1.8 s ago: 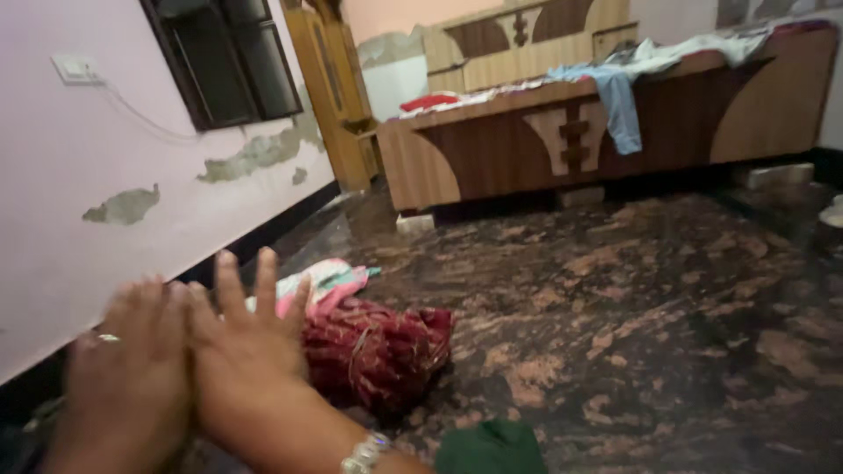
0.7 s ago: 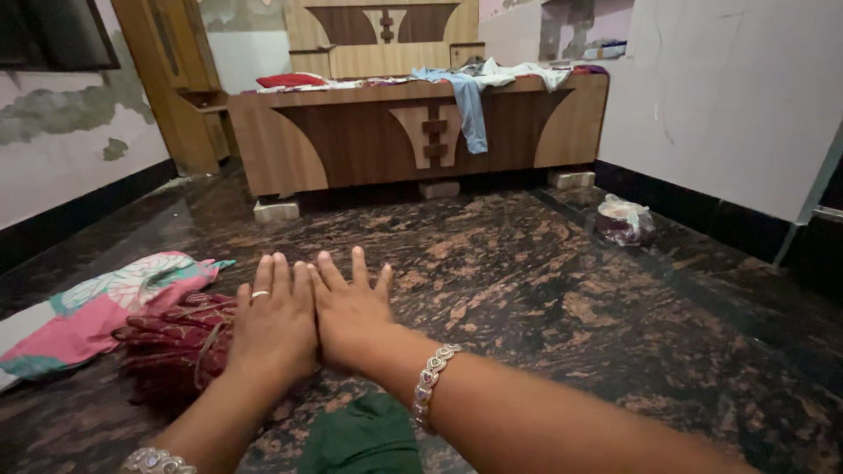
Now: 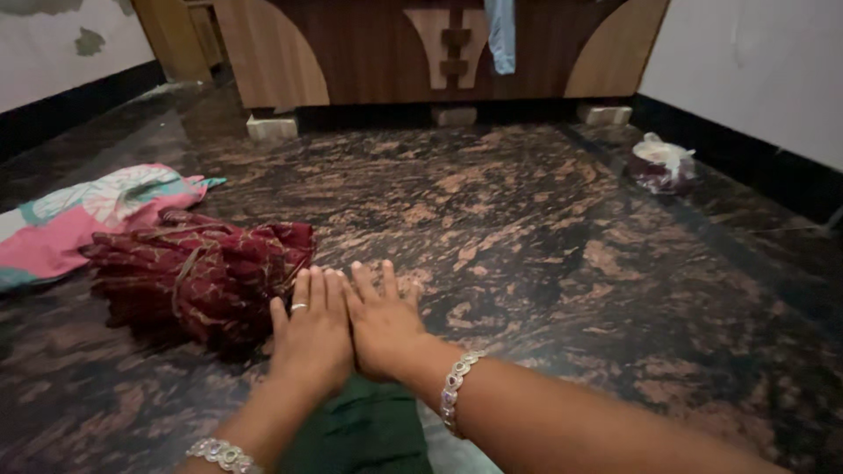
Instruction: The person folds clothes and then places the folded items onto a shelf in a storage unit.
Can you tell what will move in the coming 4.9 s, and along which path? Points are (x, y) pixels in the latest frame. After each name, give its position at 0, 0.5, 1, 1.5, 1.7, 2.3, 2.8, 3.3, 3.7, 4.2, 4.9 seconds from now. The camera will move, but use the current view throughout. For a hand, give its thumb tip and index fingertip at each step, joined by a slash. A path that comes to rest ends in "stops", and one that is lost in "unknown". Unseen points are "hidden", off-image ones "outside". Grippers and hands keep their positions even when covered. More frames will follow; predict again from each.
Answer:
folded dark green garment: (364, 429) (364, 429) (364, 429) (364, 429) (364, 429) (364, 429) (364, 429) (367, 364) (357, 358) (283, 365) (1, 280)
left hand: (336, 328)/(330, 273) (355, 401)/(347, 351) (348, 384)/(333, 337) (363, 418)/(323, 359) (345, 396)/(313, 337) (355, 387)/(315, 356) (348, 372)/(330, 340) (345, 365)/(289, 362) (320, 333)/(324, 351) (280, 251)/(310, 267) (245, 225)/(266, 235)
right hand: (354, 335)/(339, 272) (372, 415)/(359, 352) (360, 405)/(345, 341) (356, 448)/(340, 366) (347, 415)/(329, 345) (348, 401)/(350, 347) (348, 386)/(344, 341) (347, 415)/(388, 337) (347, 365)/(361, 333) (331, 286)/(306, 287) (270, 211)/(261, 206)

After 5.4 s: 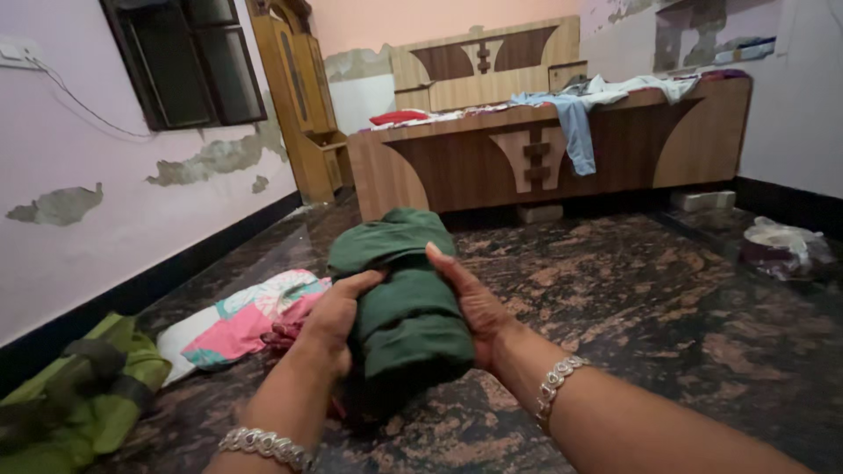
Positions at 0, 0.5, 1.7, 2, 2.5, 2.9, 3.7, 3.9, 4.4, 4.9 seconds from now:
folded dark green garment: (399, 305) (374, 295) (370, 235) (375, 225) (389, 226) (382, 237) (142, 364) outside outside hidden
left hand: (381, 271)/(402, 278) (368, 271)/(387, 280) (355, 256)/(343, 256) (356, 250)/(346, 248) (359, 254)/(350, 255) (345, 262)/(348, 258) (101, 349)/(87, 348) outside outside unknown
right hand: (434, 246)/(393, 267) (402, 260)/(386, 268) (394, 230)/(384, 230) (394, 225)/(391, 225) (399, 229)/(394, 228) (388, 239)/(378, 237) (176, 319)/(159, 315) (49, 362)/(41, 351) outside unknown

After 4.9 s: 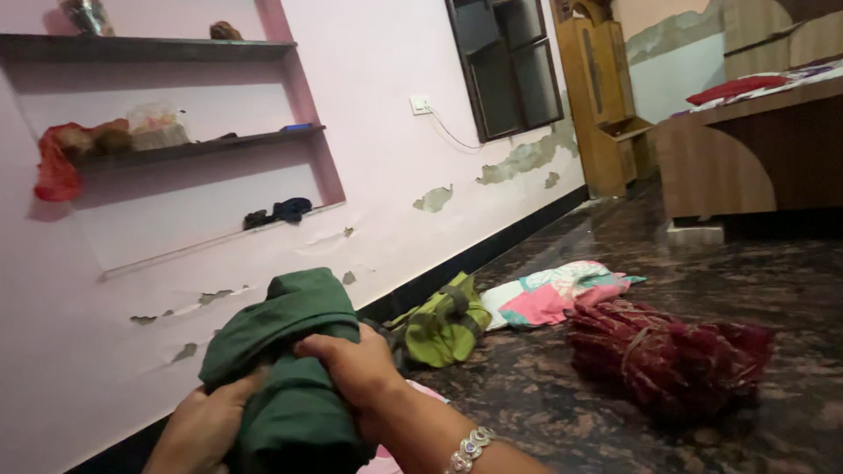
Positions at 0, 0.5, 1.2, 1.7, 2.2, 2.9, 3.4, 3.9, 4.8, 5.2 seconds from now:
folded dark green garment: (290, 371) (149, 412) outside outside outside outside hidden hidden hidden hidden
left hand: (259, 370)/(263, 377) (122, 391)/(157, 387) outside outside outside outside outside unknown
right hand: (300, 342)/(299, 333) (173, 371)/(165, 359) outside outside outside outside outside unknown

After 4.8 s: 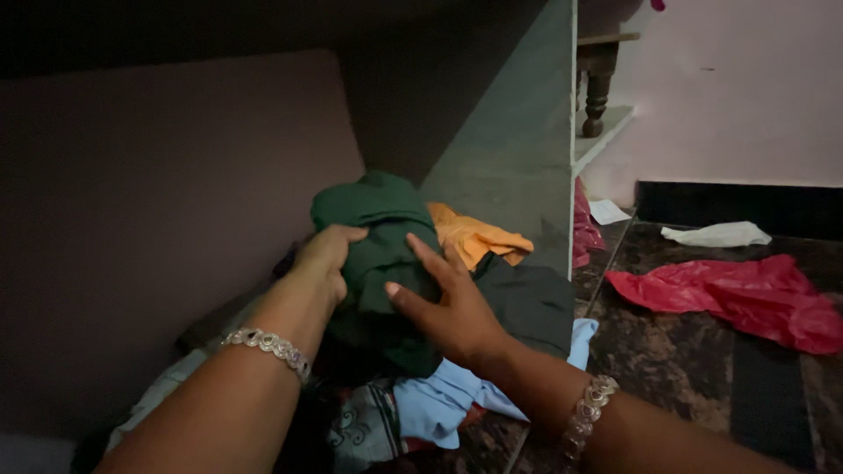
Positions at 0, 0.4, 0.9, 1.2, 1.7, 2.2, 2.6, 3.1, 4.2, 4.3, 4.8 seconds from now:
folded dark green garment: (375, 270) (367, 284) (344, 287) (357, 281) (389, 304) (403, 310) stops
left hand: (364, 228)/(364, 236) (354, 248)/(351, 259) (322, 256)/(321, 265) (338, 243)/(347, 247) (393, 287)/(372, 241) (394, 306)/(374, 285) (406, 310)/(386, 287) (405, 313)/(383, 289) (413, 326)/(396, 286) stops
right hand: (390, 290)/(408, 239) (378, 309)/(395, 257) (369, 332)/(373, 272) (389, 317)/(383, 256) (411, 345)/(399, 298) (407, 363)/(399, 311) (417, 362)/(414, 308) (414, 371)/(412, 313) (417, 359)/(414, 310) (417, 360)/(414, 310) (409, 373)/(407, 315)

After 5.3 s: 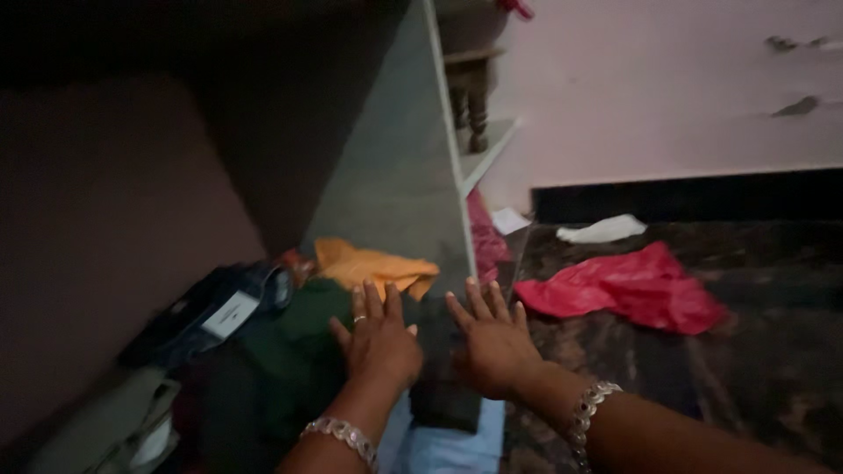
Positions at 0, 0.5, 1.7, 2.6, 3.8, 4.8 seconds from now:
left hand: (413, 328)/(388, 284) (622, 297)/(590, 228) outside outside outside outside
right hand: (457, 363)/(452, 295) (613, 305)/(620, 231) outside outside outside outside

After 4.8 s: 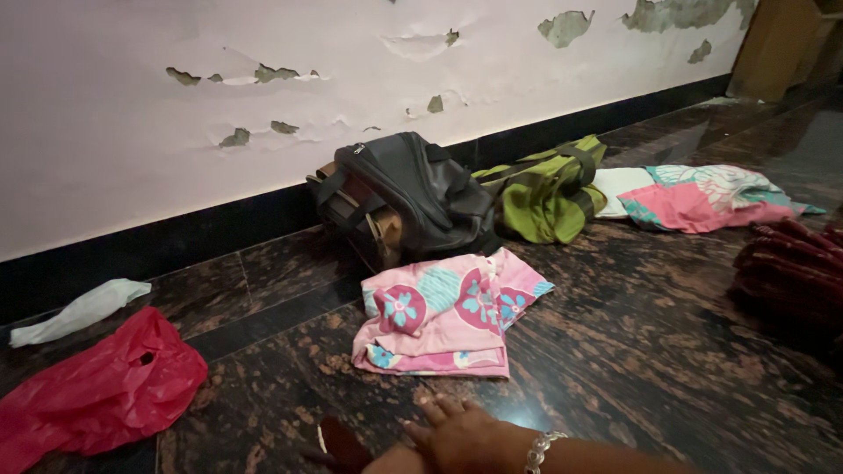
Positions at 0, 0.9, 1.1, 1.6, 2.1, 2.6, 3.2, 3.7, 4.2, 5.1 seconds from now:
black leather belt: (342, 448) (385, 348) (365, 281) (274, 150) (246, 148) (281, 168) (139, 107) (138, 172) (169, 159) (215, 233)
left hand: (436, 463)/(438, 432) (381, 378)/(385, 374) (342, 282)/(343, 274) (162, 136)/(139, 136) (246, 199)/(249, 161) (251, 165)/(297, 173) outside outside/(29, 4) outside outside/(174, 85)
right hand: (428, 463)/(409, 426) (387, 333)/(394, 354) (355, 287)/(369, 274) (326, 204)/(356, 206) outside/(230, 14) outside outside/(133, 31) (105, 279)/(126, 246) (130, 280)/(163, 202) (83, 67)/(59, 93)

